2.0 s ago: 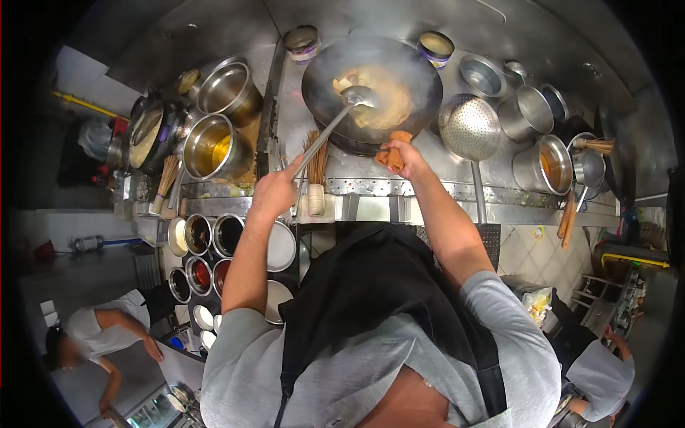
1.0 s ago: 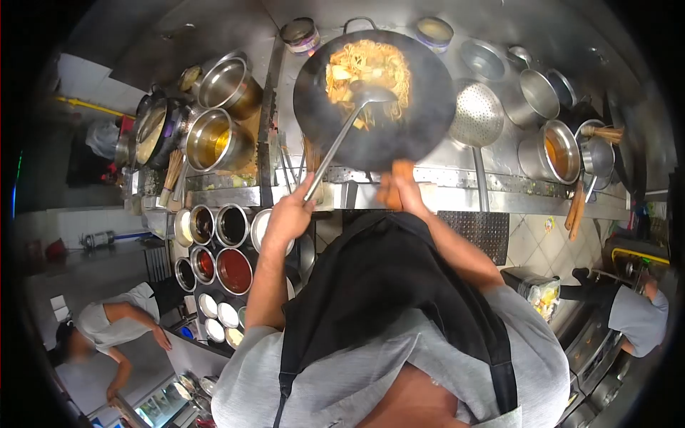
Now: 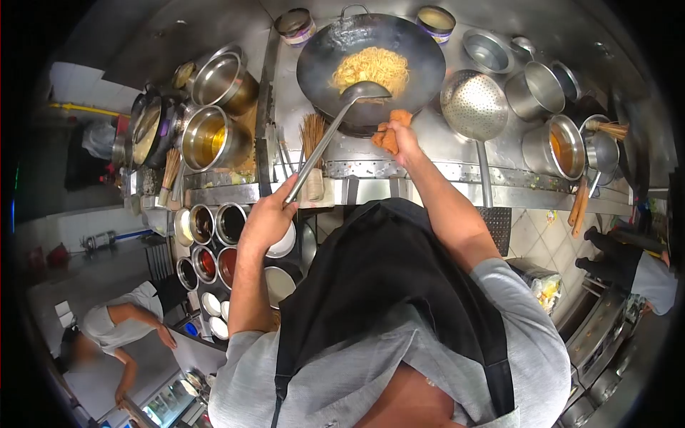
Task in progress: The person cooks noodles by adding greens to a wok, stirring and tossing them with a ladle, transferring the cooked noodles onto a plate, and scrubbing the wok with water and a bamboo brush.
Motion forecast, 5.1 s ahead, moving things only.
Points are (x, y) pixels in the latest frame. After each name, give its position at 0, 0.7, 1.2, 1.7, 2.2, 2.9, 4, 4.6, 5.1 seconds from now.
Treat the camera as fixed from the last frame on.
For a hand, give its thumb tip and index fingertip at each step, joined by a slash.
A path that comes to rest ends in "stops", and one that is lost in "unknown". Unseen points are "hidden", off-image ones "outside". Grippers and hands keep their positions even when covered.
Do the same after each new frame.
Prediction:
black wok: (370, 68) (370, 68) (369, 81) (374, 99) (374, 97) (370, 72) (374, 94) (375, 101) (369, 72)
long-handled metal ladle: (325, 139) (345, 87) (322, 139) (332, 141) (335, 135) (320, 100) (336, 135) (332, 134) (335, 146)
orange cloth: (391, 132) (391, 131) (391, 142) (398, 184) (401, 178) (391, 133) (394, 183) (404, 182) (390, 134)
stir-fried noodles: (370, 71) (370, 71) (358, 83) (360, 61) (368, 64) (370, 71) (363, 60) (364, 56) (368, 73)
left hand: (295, 205)/(292, 175) (338, 122)/(332, 101) (277, 204)/(280, 175) (308, 210)/(303, 179) (314, 209)/(307, 180) (314, 144)/(305, 126) (316, 197)/(310, 169) (312, 205)/(305, 176) (307, 201)/(304, 173)
right hand: (387, 124)/(382, 124) (386, 117)/(383, 122) (386, 131)/(380, 133) (394, 179)/(389, 166) (400, 175)/(392, 168) (388, 123)/(380, 125) (391, 171)/(385, 165) (399, 180)/(391, 173) (386, 125)/(382, 124)

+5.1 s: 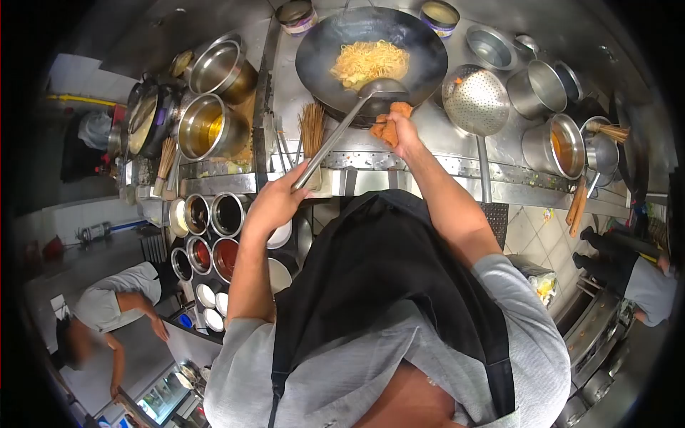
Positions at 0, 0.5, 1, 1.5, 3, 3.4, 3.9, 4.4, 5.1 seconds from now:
black wok: (371, 62) (371, 61) (374, 74) (377, 74) (373, 61) (372, 61) (374, 72) (376, 91) (374, 69)
long-handled metal ladle: (335, 136) (322, 107) (330, 130) (319, 146) (326, 83) (349, 87) (328, 131) (330, 141) (319, 103)
orange cloth: (391, 125) (391, 124) (395, 134) (392, 136) (392, 124) (393, 124) (391, 132) (396, 177) (388, 126)
stir-fried noodles: (370, 63) (371, 61) (379, 74) (378, 77) (374, 62) (374, 63) (368, 70) (369, 54) (372, 69)
left hand: (305, 191)/(303, 162) (328, 148)/(313, 130) (298, 189)/(297, 161) (284, 208)/(283, 176) (322, 128)/(312, 108) (339, 121)/(336, 98) (284, 191)/(288, 161) (302, 211)/(299, 178) (320, 151)/(307, 130)
right hand: (387, 116)/(382, 115) (386, 114)/(381, 115) (391, 127)/(385, 127) (390, 124)/(382, 126) (389, 114)/(382, 114) (389, 114)/(382, 114) (389, 118)/(382, 119) (395, 170)/(387, 161) (385, 115)/(377, 117)

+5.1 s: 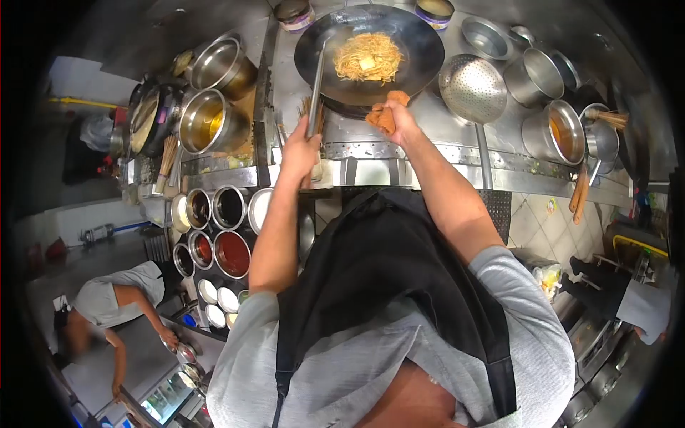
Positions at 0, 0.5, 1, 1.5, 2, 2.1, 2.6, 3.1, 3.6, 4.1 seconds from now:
black wok: (369, 57) (372, 60) (375, 62) (373, 62) (370, 53) (368, 51) (367, 49) (367, 49) (363, 51) (372, 76)
long-handled metal ladle: (317, 91) (328, 117) (319, 129) (322, 123) (331, 119) (334, 123) (322, 75) (333, 92) (323, 114) (334, 112)
orange cloth: (386, 113) (388, 116) (392, 125) (398, 127) (389, 113) (388, 112) (413, 155) (431, 172) (384, 112) (393, 161)
stir-fried noodles: (368, 58) (376, 70) (378, 67) (376, 67) (369, 54) (368, 53) (366, 53) (359, 54) (362, 57) (363, 46)
left hand: (319, 137)/(306, 118) (294, 180)/(295, 150) (281, 195)/(281, 162) (291, 194)/(287, 163) (301, 189)/(297, 161) (307, 187)/(303, 161) (320, 117)/(311, 99) (297, 131)/(307, 105) (295, 178)/(293, 153) (311, 173)/(306, 146)
right hand: (383, 102)/(375, 104) (386, 105)/(381, 105) (391, 115)/(386, 114) (393, 118)/(388, 118) (387, 103)/(381, 103) (386, 101)/(379, 101) (414, 139)/(406, 144) (433, 163)/(422, 169) (379, 99)/(373, 105) (390, 156)/(381, 149)

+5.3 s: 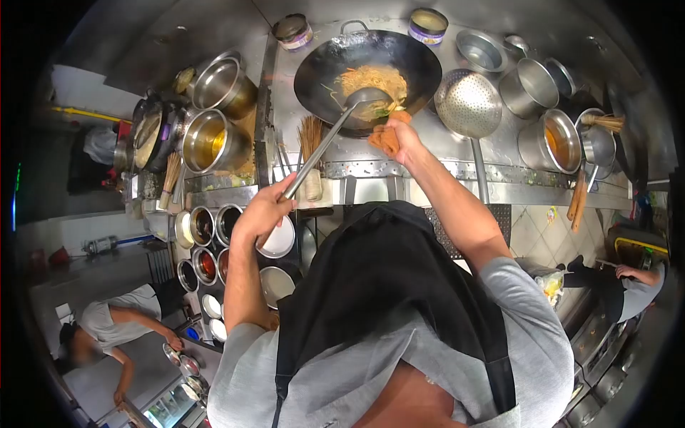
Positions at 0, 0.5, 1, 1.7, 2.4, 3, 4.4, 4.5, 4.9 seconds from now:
black wok: (367, 80) (369, 86) (367, 86) (364, 71) (371, 93) (372, 105) (364, 77) (364, 82) (370, 103)
long-handled metal ladle: (321, 149) (313, 147) (317, 148) (315, 110) (331, 130) (331, 137) (315, 142) (315, 153) (331, 138)
orange cloth: (387, 136) (391, 149) (393, 153) (385, 131) (393, 175) (402, 183) (387, 134) (385, 139) (396, 185)
stir-fried noodles: (374, 87) (364, 79) (367, 82) (362, 75) (365, 71) (362, 61) (355, 79) (357, 83) (358, 61)
left hand: (295, 205)/(295, 175) (280, 219)/(278, 189) (290, 219)/(285, 190) (325, 149)/(311, 135) (311, 193)/(305, 166) (310, 209)/(304, 180) (284, 200)/(286, 171) (279, 218)/(281, 192) (309, 203)/(304, 176)
right hand: (384, 123)/(377, 125) (388, 140)/(382, 140) (389, 145)/(383, 145) (380, 121)/(373, 123) (390, 166)/(382, 163) (397, 177)/(388, 173) (383, 123)/(377, 124) (381, 126)/(375, 127) (392, 179)/(384, 173)

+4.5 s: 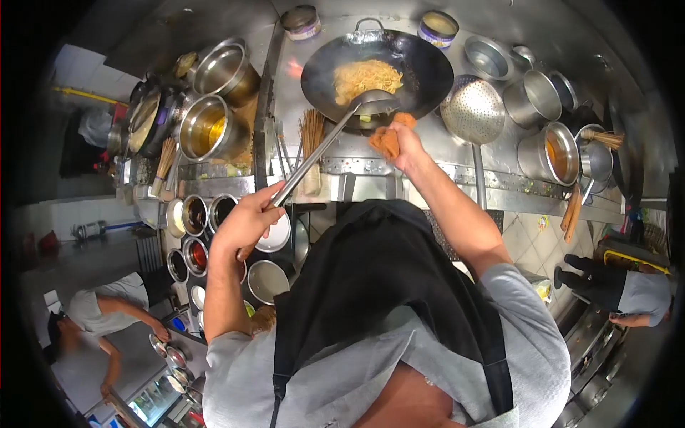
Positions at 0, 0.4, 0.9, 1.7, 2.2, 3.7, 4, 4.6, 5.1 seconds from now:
black wok: (377, 79) (381, 101) (377, 73) (379, 85) (380, 86) (376, 81) (380, 97) (382, 105) (377, 72)
long-handled metal ladle: (322, 148) (339, 133) (320, 107) (342, 135) (341, 143) (325, 153) (343, 131) (345, 131) (326, 102)
orange cloth: (391, 138) (398, 185) (390, 131) (393, 155) (392, 153) (390, 136) (391, 183) (403, 186) (392, 130)
stir-fried noodles: (367, 80) (370, 57) (374, 77) (380, 81) (378, 81) (369, 86) (371, 64) (373, 56) (376, 75)
left hand: (281, 213)/(284, 186) (312, 199)/(308, 170) (309, 154)/(301, 131) (317, 193)/(312, 164) (310, 204)/(308, 175) (284, 215)/(286, 186) (321, 193)/(316, 167) (323, 196)/(317, 168) (316, 141)/(309, 121)
right hand: (388, 125)/(382, 126) (395, 179)/(387, 173) (387, 121)/(379, 122) (391, 149)/(383, 145) (389, 144)/(382, 143) (387, 124)/(380, 125) (389, 176)/(383, 169) (396, 184)/(391, 176) (391, 119)/(382, 122)

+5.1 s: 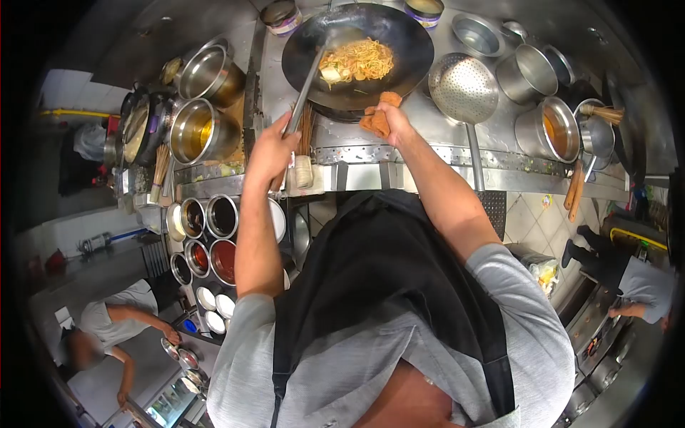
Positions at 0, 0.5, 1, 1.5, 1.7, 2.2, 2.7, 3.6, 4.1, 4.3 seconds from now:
black wok: (358, 58) (359, 64) (365, 85) (364, 91) (359, 68) (356, 57) (358, 67) (359, 68) (356, 56) (356, 54)
long-handled metal ladle: (304, 94) (312, 144) (316, 120) (324, 122) (316, 134) (312, 100) (323, 126) (317, 130) (323, 121) (323, 96)
orange cloth: (379, 116) (384, 120) (390, 167) (398, 170) (388, 128) (381, 115) (378, 130) (387, 133) (381, 116) (381, 115)
stir-fried noodles: (356, 61) (368, 71) (354, 45) (354, 44) (360, 72) (357, 60) (364, 75) (358, 67) (353, 56) (352, 57)
left hand: (297, 135)/(290, 115) (290, 203)/(287, 176) (284, 197)/(280, 167) (305, 192)/(296, 163) (290, 198)/(286, 171) (316, 135)/(306, 119) (296, 182)/(294, 153) (288, 204)/(283, 174) (297, 181)/(294, 156) (317, 141)/(309, 122)
right hand: (376, 104)/(368, 108) (379, 105)/(371, 105) (388, 163)/(378, 158) (393, 170)/(385, 161) (382, 117)/(376, 117) (377, 104)/(370, 104) (375, 121)/(368, 121) (382, 124)/(376, 124) (376, 106)/(369, 106) (378, 106)/(372, 105)

